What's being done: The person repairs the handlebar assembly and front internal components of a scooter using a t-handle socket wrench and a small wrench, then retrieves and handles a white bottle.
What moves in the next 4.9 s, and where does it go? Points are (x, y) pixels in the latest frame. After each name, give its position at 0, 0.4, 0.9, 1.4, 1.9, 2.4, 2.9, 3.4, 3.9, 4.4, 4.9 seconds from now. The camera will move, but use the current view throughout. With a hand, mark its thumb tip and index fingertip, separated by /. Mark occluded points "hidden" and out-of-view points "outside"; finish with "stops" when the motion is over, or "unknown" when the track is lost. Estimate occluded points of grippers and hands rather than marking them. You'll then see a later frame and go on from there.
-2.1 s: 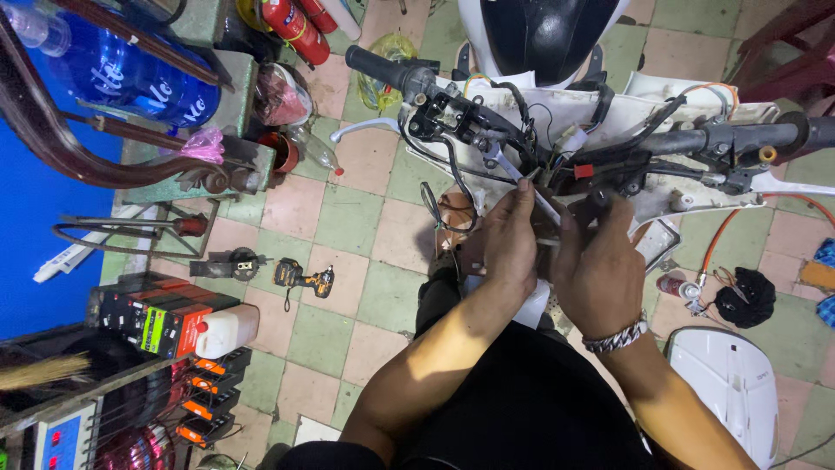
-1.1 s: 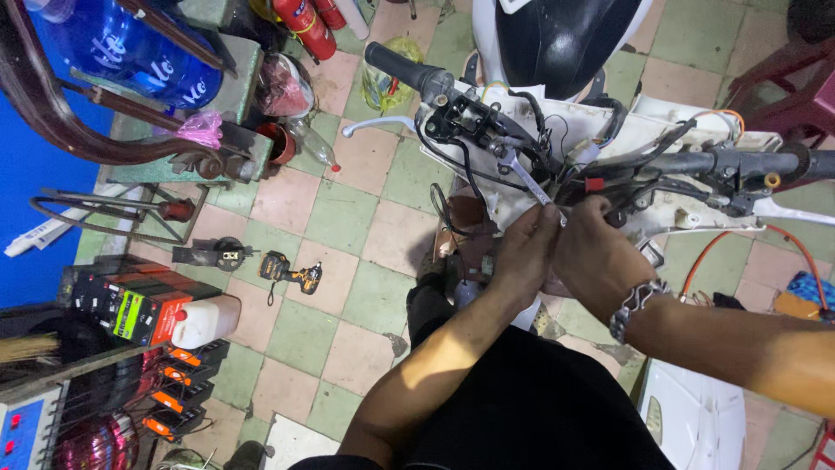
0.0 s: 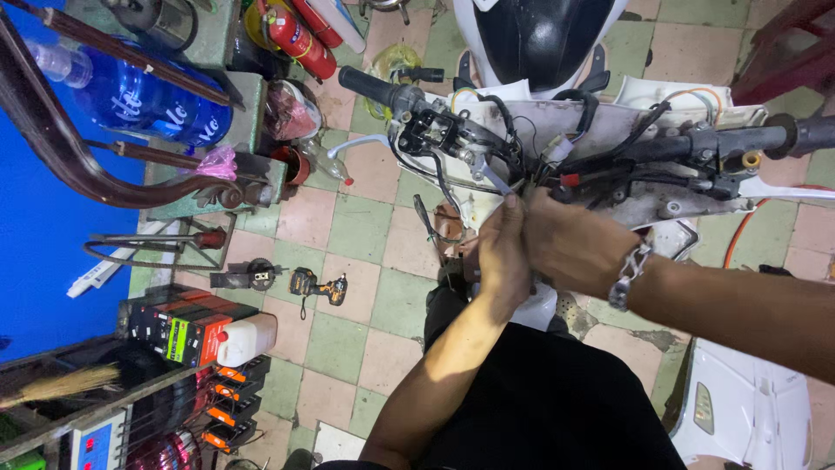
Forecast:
small silver wrench: (498, 181) (501, 182) (502, 182) (508, 192) (526, 194) (514, 200) (510, 190) (516, 183) (511, 168) (507, 166) (508, 178)
left hand: (510, 199)/(538, 194) (510, 199)/(538, 196) (514, 200)/(539, 214) (521, 204)/(543, 227) (547, 203)/(553, 230) (529, 212)/(546, 237) (526, 209)/(550, 224) (524, 201)/(551, 210) (524, 188)/(543, 176) (515, 180)/(536, 179) (514, 183)/(532, 188)
right hand: (549, 259)/(561, 225) (542, 252)/(548, 222) (539, 242)/(558, 239) (541, 257)/(566, 244) (556, 263)/(576, 247) (557, 255)/(572, 245) (553, 250)/(566, 220) (557, 253)/(551, 216) (555, 229)/(542, 205) (560, 230)/(564, 203) (545, 230)/(554, 216)

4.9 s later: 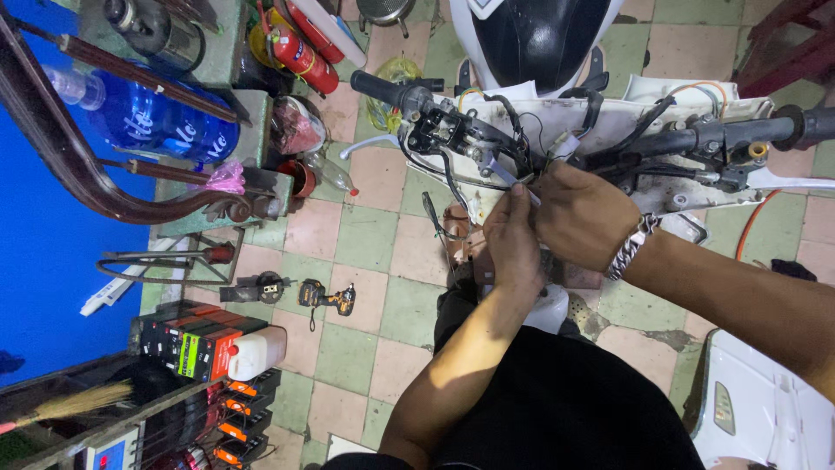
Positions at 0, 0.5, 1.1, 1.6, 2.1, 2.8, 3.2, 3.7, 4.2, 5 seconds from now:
small silver wrench: (511, 181) (517, 189) (523, 198) (515, 185) (511, 177) (516, 180) (515, 183) (529, 197) (512, 186) (529, 195)
left hand: (517, 186)/(536, 189) (492, 192)/(514, 202) (547, 208)/(532, 204) (523, 197)/(536, 196) (516, 191)/(533, 184) (520, 189)/(537, 183) (521, 191)/(538, 193) (526, 198)/(544, 207) (520, 199)/(541, 191) (535, 199)/(552, 210)
right hand: (551, 227)/(558, 214) (566, 231)/(577, 224) (560, 258)/(586, 232) (564, 243)/(563, 222) (560, 233)/(550, 207) (565, 230)/(560, 210) (561, 233)/(580, 224) (575, 254)/(579, 224) (558, 242)/(561, 225) (573, 245)/(578, 228)

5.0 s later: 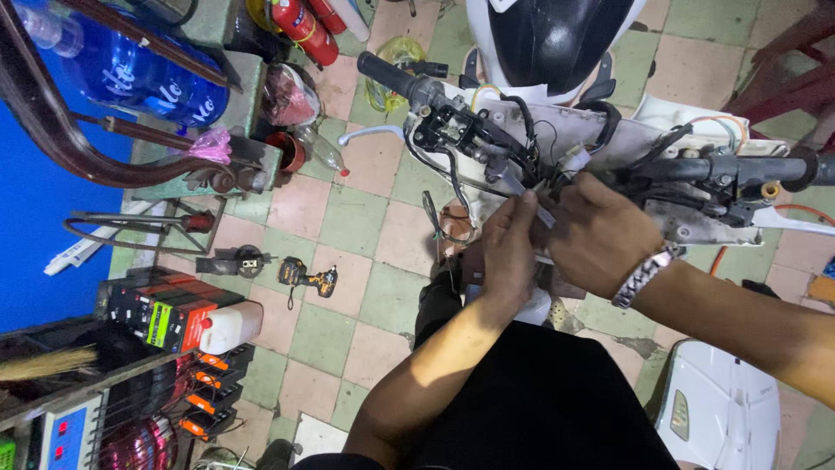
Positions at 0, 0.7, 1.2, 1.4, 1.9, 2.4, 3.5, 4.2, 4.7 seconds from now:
small silver wrench: (522, 192) (513, 176) (522, 203) (526, 215) (513, 197) stops
left hand: (527, 196)/(543, 208) (518, 187)/(534, 192) (518, 184)/(519, 193) (511, 195)/(521, 210) (509, 189)/(529, 205) (506, 189)/(522, 214) (509, 184)/(526, 208) stops
right hand: (561, 248)/(568, 230) (548, 236)/(554, 220) (549, 241)/(561, 222) (548, 254)/(562, 232) (549, 249)/(559, 233) (546, 245)/(552, 229) (550, 244)/(570, 234) (551, 244)/(563, 235) (556, 246)/(571, 237)

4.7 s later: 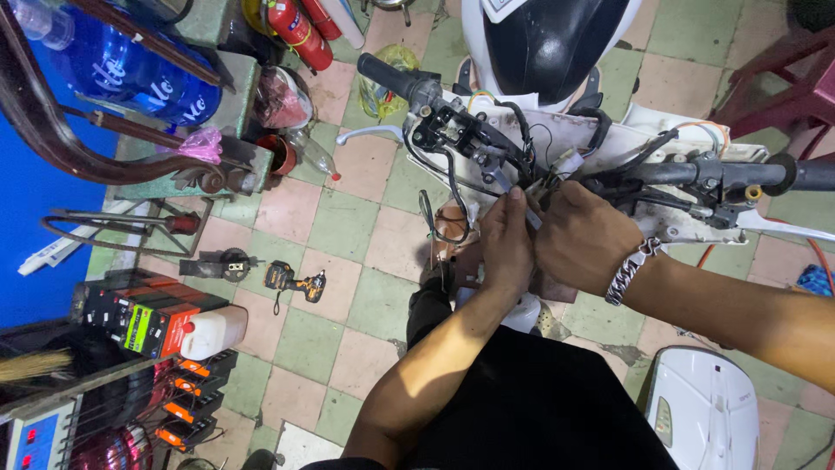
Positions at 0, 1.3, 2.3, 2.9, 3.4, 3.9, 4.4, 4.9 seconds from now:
small silver wrench: (519, 204) (523, 201) (522, 202) (521, 210) (524, 225) (523, 222) stops
left hand: (515, 192)/(533, 214) (522, 187)/(532, 205) (517, 187)/(533, 207) (511, 191)/(530, 210) (553, 263)/(565, 262) (554, 269)/(566, 288) (552, 270)/(563, 280) (549, 276)/(556, 285)
right hand: (560, 251)/(575, 243) (543, 251)/(576, 233) (546, 248)/(570, 237) (573, 271)/(566, 221) (566, 292)/(591, 253) (572, 297)/(585, 256) (557, 285)/(565, 255) (555, 286)/(560, 243)

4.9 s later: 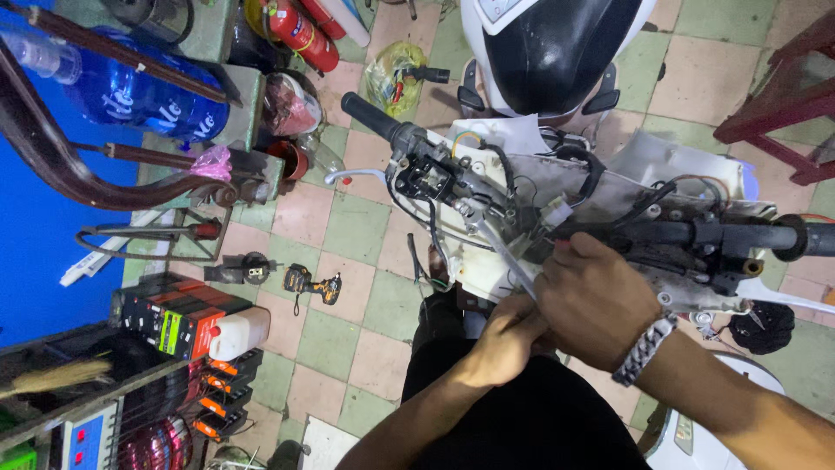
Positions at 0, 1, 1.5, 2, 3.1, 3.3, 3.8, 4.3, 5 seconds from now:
small silver wrench: (510, 261) (506, 266) (504, 269) (507, 265) (509, 235) (515, 236) (512, 235) (451, 207) (459, 201)
black-handled socket wrench: hidden hidden hidden hidden hidden hidden (550, 302) (518, 301) (506, 289)
left hand: (546, 315)/(555, 324) (534, 330)/(540, 337) (537, 329)/(546, 346) (534, 316)/(539, 335) (523, 245)/(535, 253) (526, 244)/(539, 252) (519, 250)/(524, 262) (437, 222)/(430, 223) (449, 216)/(442, 215)
right hand: (546, 332)/(550, 289) (531, 324)/(550, 304) (517, 347)/(546, 315) (535, 329)/(546, 306) (537, 301)/(553, 293) (537, 298)/(556, 287) (528, 305)/(542, 294) (498, 304)/(509, 298) (483, 292)/(499, 278)

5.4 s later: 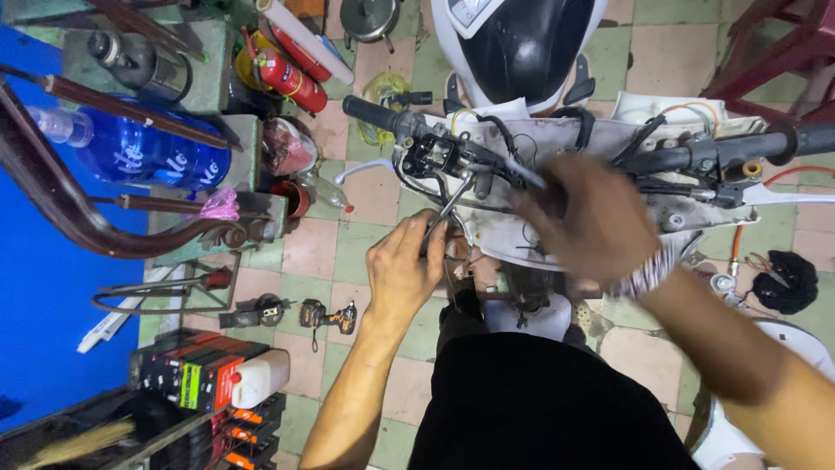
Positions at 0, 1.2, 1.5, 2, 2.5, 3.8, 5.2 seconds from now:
small silver wrench: (450, 205) (457, 197) (457, 198) (458, 168) (417, 196) (455, 272) hidden
black-handled socket wrench: (538, 184) (523, 127) (520, 129) (511, 134) (513, 142) (618, 257) (353, 344)
left hand: (442, 223)/(435, 212) (440, 220)/(430, 210) (445, 223)/(439, 211) (449, 176)/(437, 163) (427, 142)/(444, 185) (480, 258)/(482, 275) (397, 267)/(395, 243)
right hand: (518, 202)/(544, 197) (504, 140)/(522, 138) (503, 141)/(521, 139) (492, 151)/(516, 144) (491, 159)/(511, 154) (577, 263)/(578, 262) (330, 352)/(338, 360)

